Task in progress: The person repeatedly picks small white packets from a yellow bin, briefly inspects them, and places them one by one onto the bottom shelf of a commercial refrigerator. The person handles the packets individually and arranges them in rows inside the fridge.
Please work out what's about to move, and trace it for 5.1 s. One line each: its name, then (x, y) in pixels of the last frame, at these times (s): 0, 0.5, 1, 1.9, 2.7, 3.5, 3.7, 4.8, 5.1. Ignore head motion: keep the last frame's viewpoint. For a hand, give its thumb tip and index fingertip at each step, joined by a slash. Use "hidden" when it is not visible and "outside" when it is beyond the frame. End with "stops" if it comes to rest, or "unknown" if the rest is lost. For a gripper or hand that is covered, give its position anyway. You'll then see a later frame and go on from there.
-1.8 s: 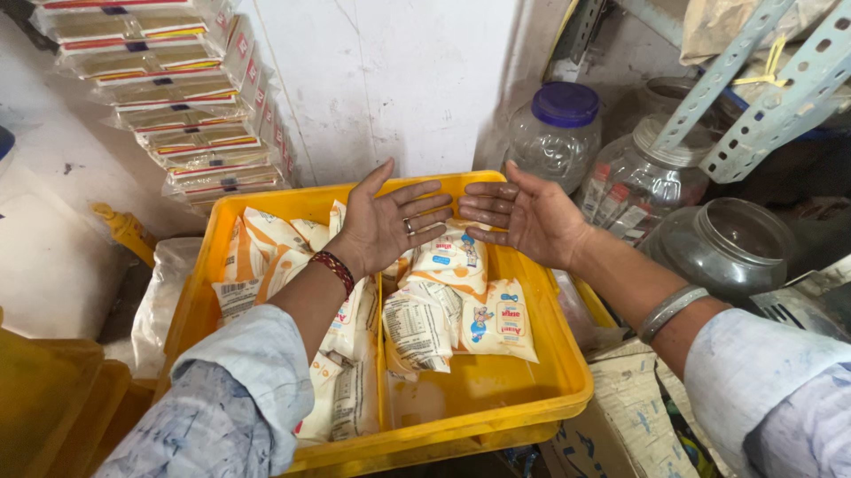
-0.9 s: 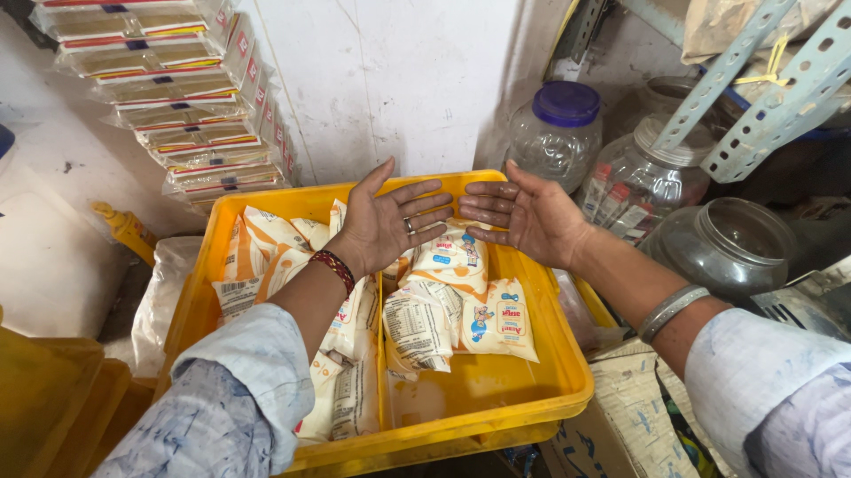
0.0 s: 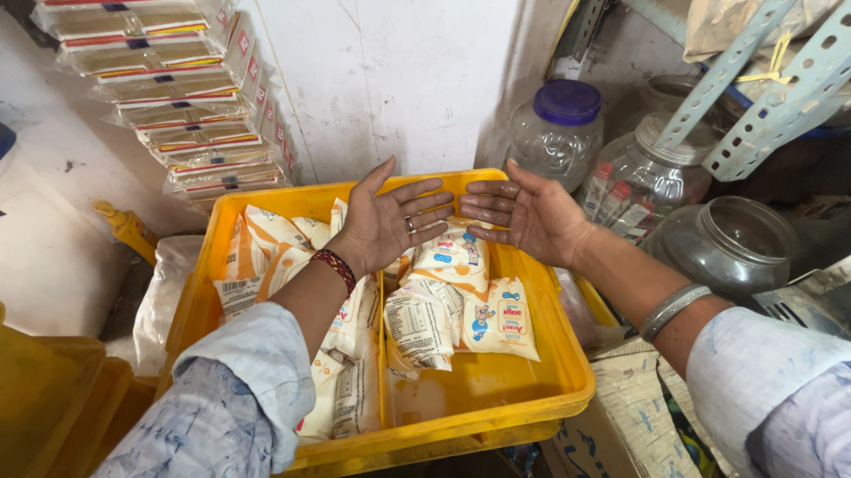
white and orange milk packet: (451, 259) (451, 259) (451, 259) (450, 236) (469, 178) (450, 186) (473, 143) outside outside
left hand: (389, 157)/(441, 183) (390, 157)/(441, 184) (433, 218)/(416, 218) (448, 187)/(440, 187) (445, 120)/(438, 150) (440, 154)/(428, 190) (458, 151)/(469, 155) outside outside
right hand: (512, 158)/(471, 188) (512, 158)/(472, 188) (511, 160)/(469, 190) (512, 159)/(475, 183) (485, 147)/(458, 172) (483, 133)/(500, 122) (432, 166)/(421, 132) outside outside

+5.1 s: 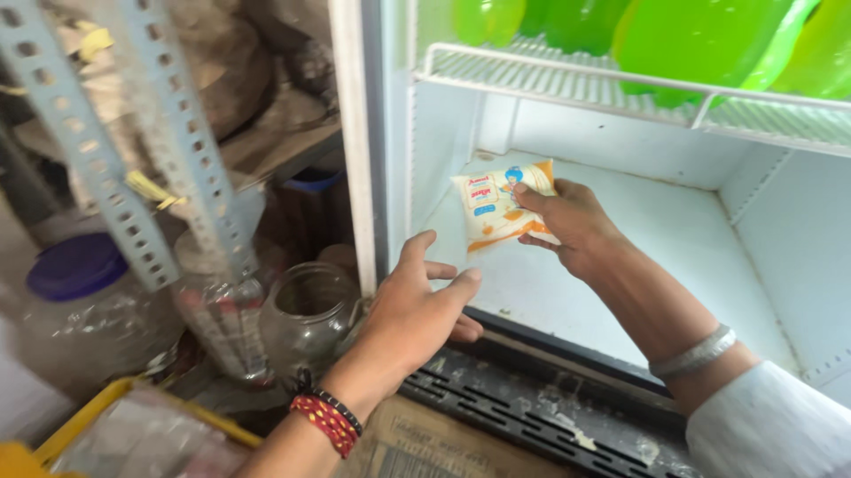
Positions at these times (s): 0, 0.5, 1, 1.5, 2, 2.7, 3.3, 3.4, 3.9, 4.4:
white and orange milk packet: (507, 204) (526, 207) (516, 195) (502, 164) (501, 157) (498, 150) (489, 153) (487, 156) (492, 148) (419, 175)
left hand: (471, 274)/(427, 239) (493, 257)/(483, 213) (509, 259)/(476, 235) (519, 271)/(473, 242) (516, 283)/(471, 235) (517, 255)/(471, 255) (514, 248)/(473, 235) (512, 251)/(472, 235) (503, 246)/(477, 220) (290, 317)/(303, 291)
right hand: (517, 188)/(517, 189) (507, 195)/(524, 148) (494, 221)/(485, 183) (464, 183)/(473, 148) (494, 160)/(491, 146) (487, 161)/(479, 152) (465, 154)/(477, 146) (470, 148)/(479, 140) (470, 155)/(480, 135) (375, 317)/(423, 318)

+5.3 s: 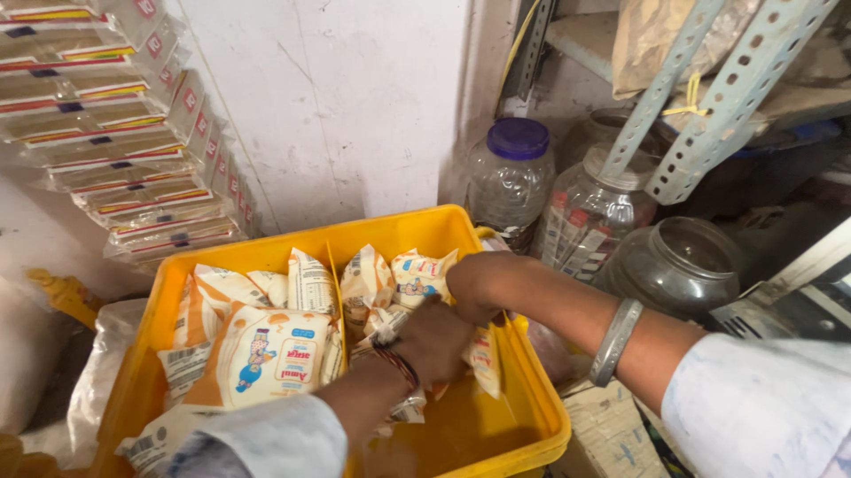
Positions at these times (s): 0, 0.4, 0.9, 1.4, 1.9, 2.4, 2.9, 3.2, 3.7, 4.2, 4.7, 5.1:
white and orange milk packet: (481, 352) (439, 246) (446, 290) (416, 260) (416, 254) (465, 243) (496, 191) (497, 204) (522, 177) (467, 190) (517, 190) (697, 290)
left hand: (468, 373)/(464, 336) (444, 253)/(403, 270) (438, 316)/(402, 300) (391, 210)/(378, 260) (391, 202)/(376, 260) (420, 202)/(428, 244) (491, 181)/(487, 187) (497, 191)/(487, 213) (343, 174)/(445, 190) (365, 163)/(475, 160) (438, 152)/(507, 178) (694, 260)/(686, 279)
right hand: (478, 309)/(489, 315) (449, 247)/(473, 218) (427, 273)/(428, 266) (407, 258)/(411, 235) (408, 247)/(415, 226) (452, 236)/(443, 215) (569, 131)/(509, 156) (523, 170)/(489, 179) (524, 162)/(525, 129) (471, 186)/(477, 129) (524, 177)/(516, 141) (712, 273)/(669, 271)

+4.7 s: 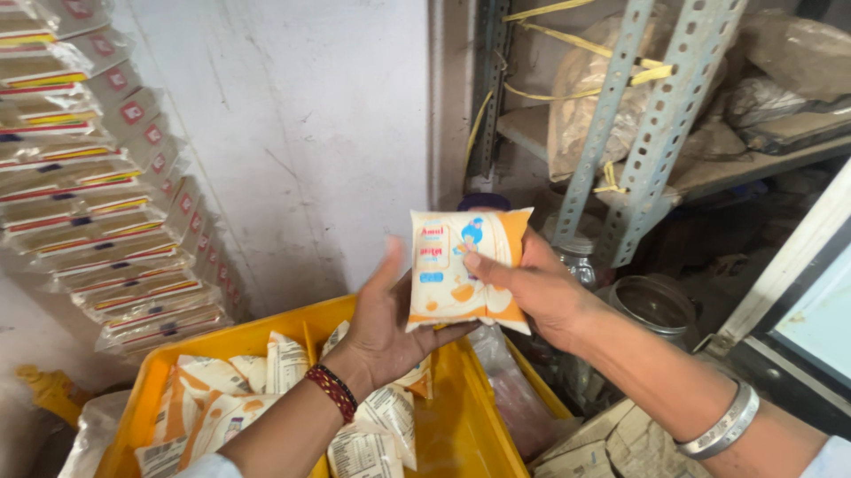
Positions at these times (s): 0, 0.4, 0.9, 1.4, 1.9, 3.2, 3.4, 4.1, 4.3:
white and orange milk packet: (467, 268) (625, 346) outside outside outside outside outside hidden hidden
left hand: (398, 242)/(461, 257) (611, 321)/(617, 337) outside/(820, 344) outside outside outside outside (458, 309)/(454, 302) (280, 347)/(249, 339)
right hand: (468, 260)/(463, 229) (634, 331)/(606, 330) outside outside outside outside outside (527, 398)/(550, 382) (437, 382)/(465, 339)

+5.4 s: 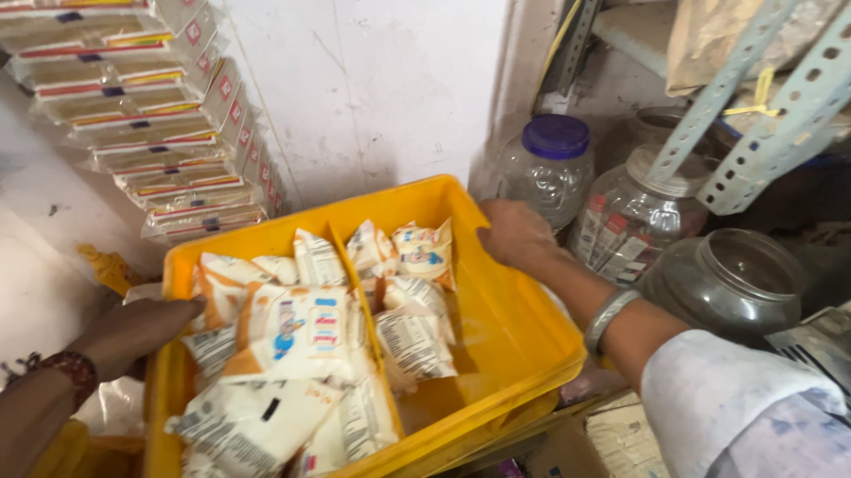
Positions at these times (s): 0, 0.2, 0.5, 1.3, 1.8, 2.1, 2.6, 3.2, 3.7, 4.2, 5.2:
white and orange milk packet: (298, 332) (298, 332) (298, 332) (388, 296) (544, 185) (569, 150) (540, 108) (562, 105) (646, 102) outside outside
yellow plastic bin: (368, 332) (400, 325) (445, 320) (458, 310) stops
left hand: (198, 299)/(190, 329) (234, 290)/(230, 327) (291, 266)/(258, 312) (412, 255)/(395, 242) (482, 135)/(473, 157) (496, 147)/(459, 177) (489, 101)/(456, 141) (503, 115)/(474, 135) (524, 126)/(490, 138) outside outside
right hand: (479, 231)/(484, 218) (500, 221)/(502, 203) (546, 226)/(551, 207) (463, 259)/(464, 246) (497, 172)/(476, 178) (516, 168)/(528, 129) (511, 83)/(467, 133) (517, 115)/(500, 143) (546, 120)/(512, 140) outside outside

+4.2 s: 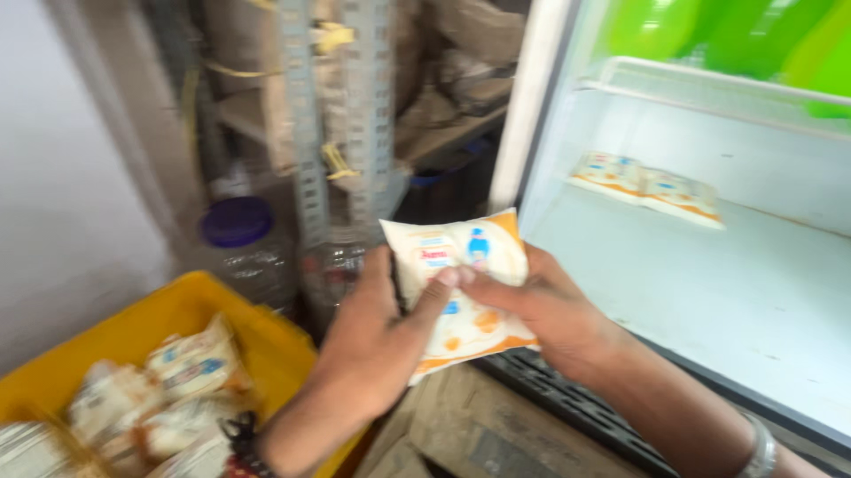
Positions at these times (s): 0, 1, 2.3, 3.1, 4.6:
white and orange milk packet: (460, 292) (725, 241) (759, 200) (752, 202) hidden
left hand: (449, 273)/(412, 255) (659, 260)/(635, 240) (660, 265)/(639, 244) (694, 258)/(653, 219) (199, 433)/(196, 407)
right hand: (464, 279)/(446, 268) (687, 235)/(710, 216) (707, 202)/(715, 180) (705, 208)/(712, 186) (300, 368)/(313, 347)

